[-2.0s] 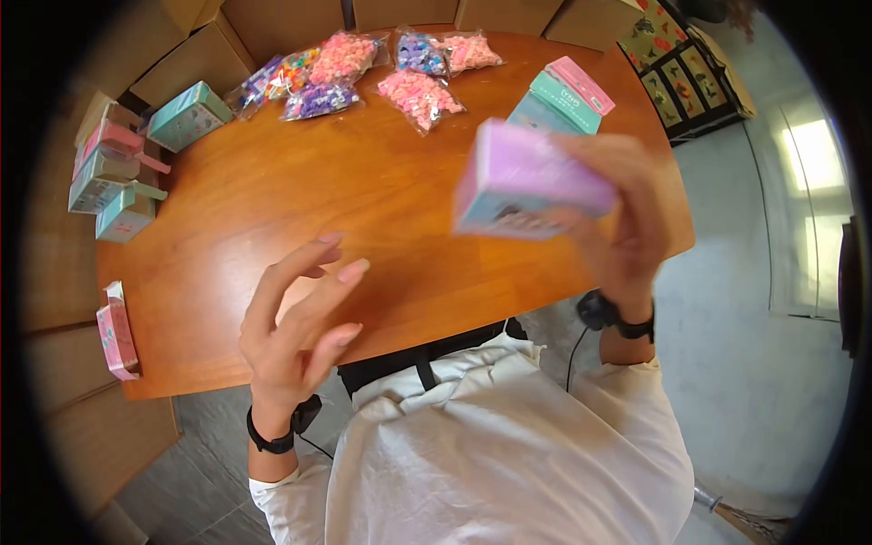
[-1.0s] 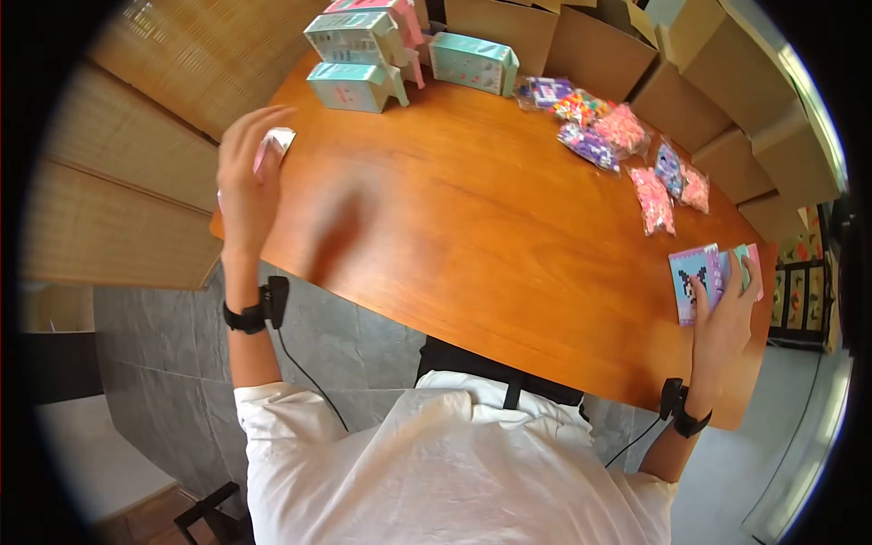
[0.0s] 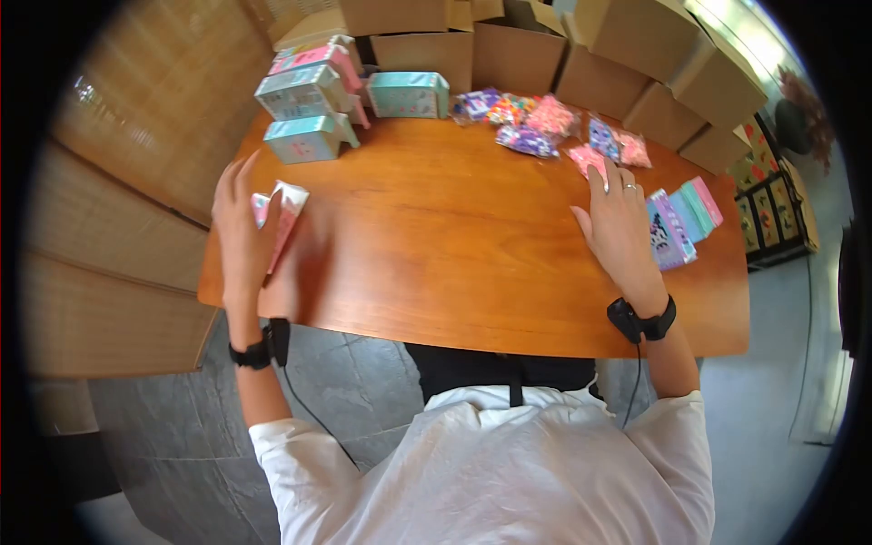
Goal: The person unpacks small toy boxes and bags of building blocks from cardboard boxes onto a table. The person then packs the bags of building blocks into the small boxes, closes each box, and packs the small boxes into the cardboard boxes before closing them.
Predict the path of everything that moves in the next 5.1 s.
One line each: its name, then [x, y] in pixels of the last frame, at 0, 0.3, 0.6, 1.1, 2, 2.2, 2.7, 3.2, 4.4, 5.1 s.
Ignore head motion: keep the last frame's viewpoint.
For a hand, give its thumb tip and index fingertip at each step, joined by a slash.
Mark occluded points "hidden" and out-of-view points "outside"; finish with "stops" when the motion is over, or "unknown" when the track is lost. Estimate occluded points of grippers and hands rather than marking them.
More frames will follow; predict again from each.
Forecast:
grey toy box: [301, 93] [301, 93] [315, 95] [478, 243] [568, 275] [576, 278] [577, 284] [599, 288] stops
long bag of pink blocks: [587, 161] [591, 164] [584, 192] [615, 232] [609, 314] [632, 302] [619, 294] [597, 289] hidden hidden
left hand: [275, 191]/[256, 153] [276, 107]/[288, 63] [291, 105]/[303, 69] [485, 269]/[462, 207] [564, 321]/[561, 264] [565, 311]/[571, 260] [574, 310]/[566, 258] [573, 313]/[576, 259] [584, 311]/[579, 269] [581, 307]/[602, 279]
right hand: [580, 208]/[596, 167] [579, 210]/[590, 167] [587, 205]/[604, 163] [618, 238]/[634, 217] [601, 307]/[625, 271] [626, 306]/[647, 263] [630, 283]/[637, 260] [643, 279]/[651, 237] [618, 300]/[618, 267] [670, 278]/[684, 246]

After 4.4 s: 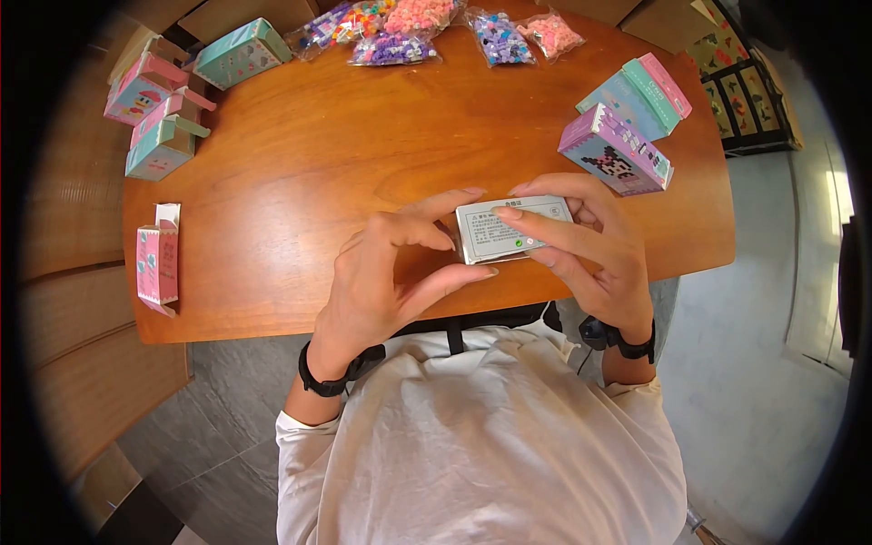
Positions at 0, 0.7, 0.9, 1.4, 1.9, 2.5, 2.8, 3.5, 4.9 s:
purple toy box: [614, 150] [614, 150] [614, 150] [635, 152] [630, 151] [618, 153] [601, 182] [584, 190] [514, 151]
grey toy box: [514, 229] [515, 227] [515, 225] [540, 218] [550, 212] [582, 206] [596, 228] [591, 253] [500, 234]
left hand: [477, 276]/[447, 228] [476, 268]/[491, 233] [473, 256]/[493, 229] [506, 251]/[524, 220] [515, 248]/[540, 213] [554, 227]/[558, 166] [566, 248]/[581, 183] [574, 269]/[577, 208] [468, 238]/[441, 175]
right hand: [529, 252]/[512, 214] [610, 215]/[629, 165] [706, 192]/[723, 168] [651, 180]/[683, 162] [641, 183]/[667, 161] [627, 189]/[656, 168] [622, 217]/[646, 180] [615, 229]/[638, 184] [574, 213]/[556, 158]

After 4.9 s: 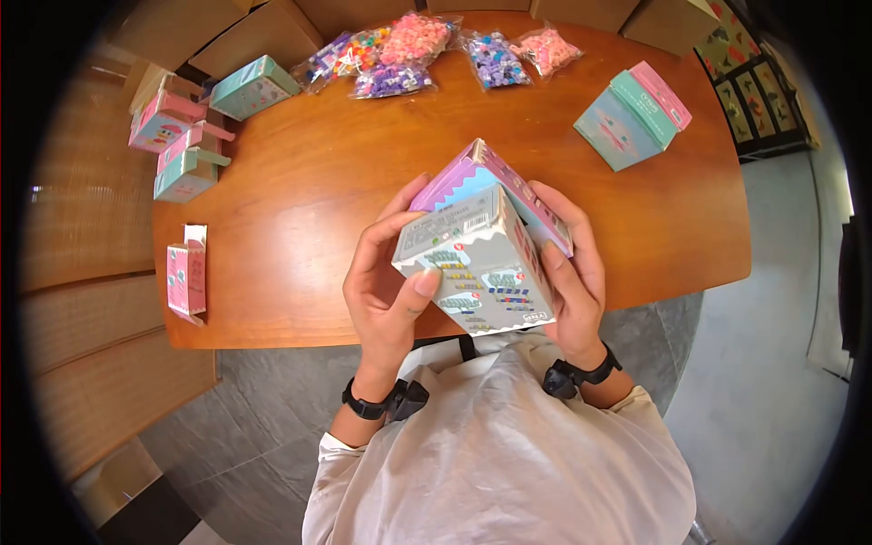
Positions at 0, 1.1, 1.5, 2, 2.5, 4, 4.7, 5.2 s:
purple toy box: [493, 184] [460, 212] [452, 226] [488, 238] [480, 233] [443, 227] [390, 159] [410, 77]
grey toy box: [477, 266] [426, 268] [406, 262] [436, 279] [426, 286] [421, 306] [370, 174] [273, 29]
teal toy box with white character: [623, 123] [623, 123] [623, 123] [617, 126] [588, 161] [507, 342] [419, 261] [407, 188]
closed pink toy box: [661, 95] [661, 95] [661, 95] [649, 97] [610, 116] [595, 133] stops
left hand: [443, 273]/[423, 212] [338, 259]/[360, 185] [334, 250]/[369, 207] [350, 246]/[398, 202] [346, 263]/[390, 196] [418, 264]/[426, 219] [352, 241]/[361, 151] [397, 164]/[384, 90]
right hand: [551, 243]/[537, 187] [459, 353]/[496, 212] [655, 149]/[715, 110] [618, 151]/[670, 95] [585, 191]/[656, 135] [511, 328]/[508, 254] [466, 243]/[449, 123] [453, 155]/[455, 42]

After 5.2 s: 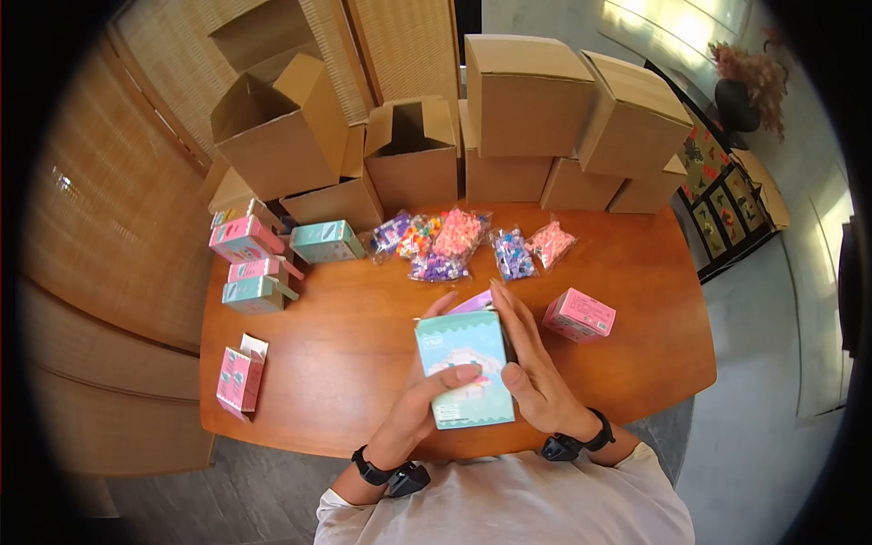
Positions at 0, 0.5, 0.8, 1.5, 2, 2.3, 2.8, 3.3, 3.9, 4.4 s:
purple toy box: [471, 302] [393, 153] [435, 102] [443, 112] [440, 103] [423, 120] [417, 144] hidden hidden hidden
grey toy box: [407, 267] [360, 147] [405, 84] [411, 105] [419, 94] [403, 115] [413, 133] hidden hidden hidden
teal toy box with white character: [465, 369] [289, 131] [357, 53] [372, 103] [372, 75] [372, 86] [405, 99] [428, 119] [424, 141] [424, 141]
brown cardboard box: [411, 157] [411, 157] [405, 172] [419, 174] [416, 168] [415, 168] [415, 170] [411, 143] [418, 160] [413, 143]
left hand: [472, 367]/[451, 301] [247, 114]/[284, 94] [339, 27]/[376, 28] [356, 88]/[398, 76] [360, 61]/[386, 56] [370, 71]/[375, 72] [411, 76]/[397, 80] [440, 131]/[397, 115] [395, 132]/[385, 103] [424, 174]/[424, 131]
right hand: [499, 366]/[501, 291] [415, 213]/[412, 174] [425, 192]/[428, 158] [458, 201]/[454, 180] [460, 186]/[454, 150] [459, 177]/[461, 128] [447, 178]/[459, 128] [446, 189]/[449, 139] [442, 154]/[438, 119] [417, 104]/[430, 86]

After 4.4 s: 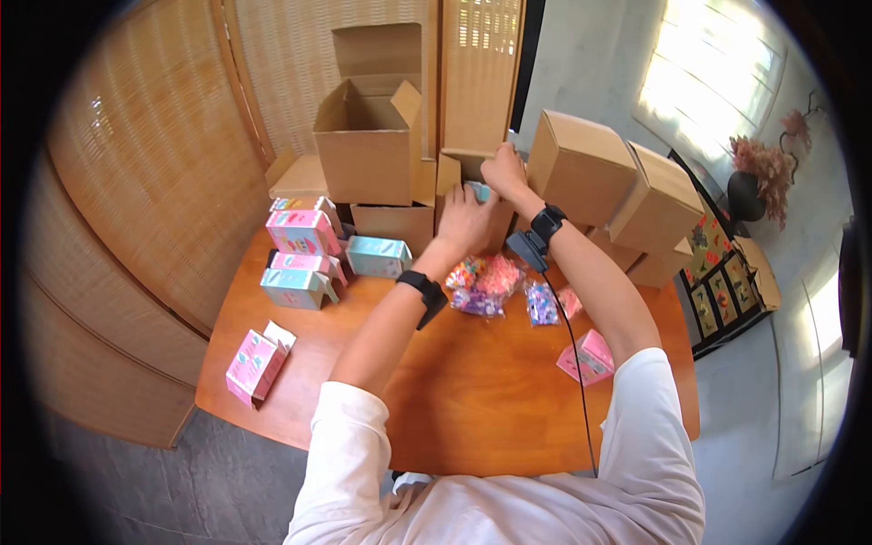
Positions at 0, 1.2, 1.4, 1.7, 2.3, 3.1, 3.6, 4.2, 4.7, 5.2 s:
closed pink toy box: [587, 358] [587, 358] [587, 358] [587, 358] [587, 358] [588, 357] [586, 355] [618, 327] [616, 332] [564, 337]
teal toy box with flamingo picture: [379, 256] [379, 256] [379, 256] [379, 256] [379, 256] [379, 256] [388, 259] [415, 268] [497, 348] [513, 365]
open pink toy box: [256, 365] [256, 365] [256, 365] [256, 365] [264, 358] [272, 357] stops
brown cardboard box: [473, 191] [471, 204] [472, 205] [471, 200] [474, 210] stops
left hand: [484, 219]/[493, 182] [475, 232]/[493, 202] [470, 246]/[489, 214] [464, 263]/[481, 233] [281, 371]/[247, 333] [416, 333]/[422, 294] [383, 281]/[393, 244] [414, 273]/[399, 253] [488, 356]/[481, 307] [487, 382]/[490, 366]
right hand: [490, 158]/[502, 145] [485, 182]/[488, 170] [484, 188]/[482, 183] [485, 200]/[480, 198] [565, 316]/[555, 280] [595, 379]/[604, 341] [593, 367]/[604, 335] [621, 336]/[636, 313] [616, 340]/[635, 311] [567, 347]/[578, 317]

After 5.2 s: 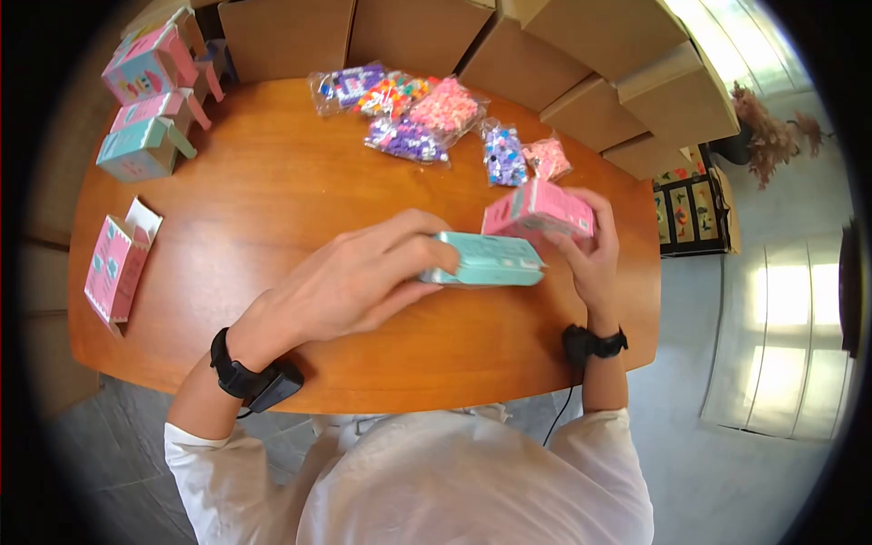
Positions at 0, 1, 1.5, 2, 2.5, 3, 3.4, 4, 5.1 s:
closed pink toy box: [538, 213] [429, 183] stops
teal toy box with flamingo picture: [481, 260] [469, 268] [470, 269] [476, 290] [472, 279] [478, 272] [481, 276] [475, 270] [472, 273]
small bag of pink blocks: [546, 158] [540, 162] [617, 170] [510, 363] [499, 302] [484, 284] hidden hidden hidden
left hand: [427, 284]/[436, 258] [425, 311]/[419, 257] [422, 313]/[419, 262] [411, 322]/[428, 284] [423, 320]/[430, 269] [431, 303]/[439, 256] [431, 298]/[432, 274] [433, 292]/[420, 247] [442, 297]/[441, 242]
right hand: [548, 231]/[571, 190] [559, 185]/[550, 148] [633, 170]/[620, 152] [480, 349]/[508, 324] [499, 305]/[504, 264] [526, 261]/[539, 213] [507, 295]/[496, 258] [500, 291]/[486, 253] [487, 295]/[484, 249]

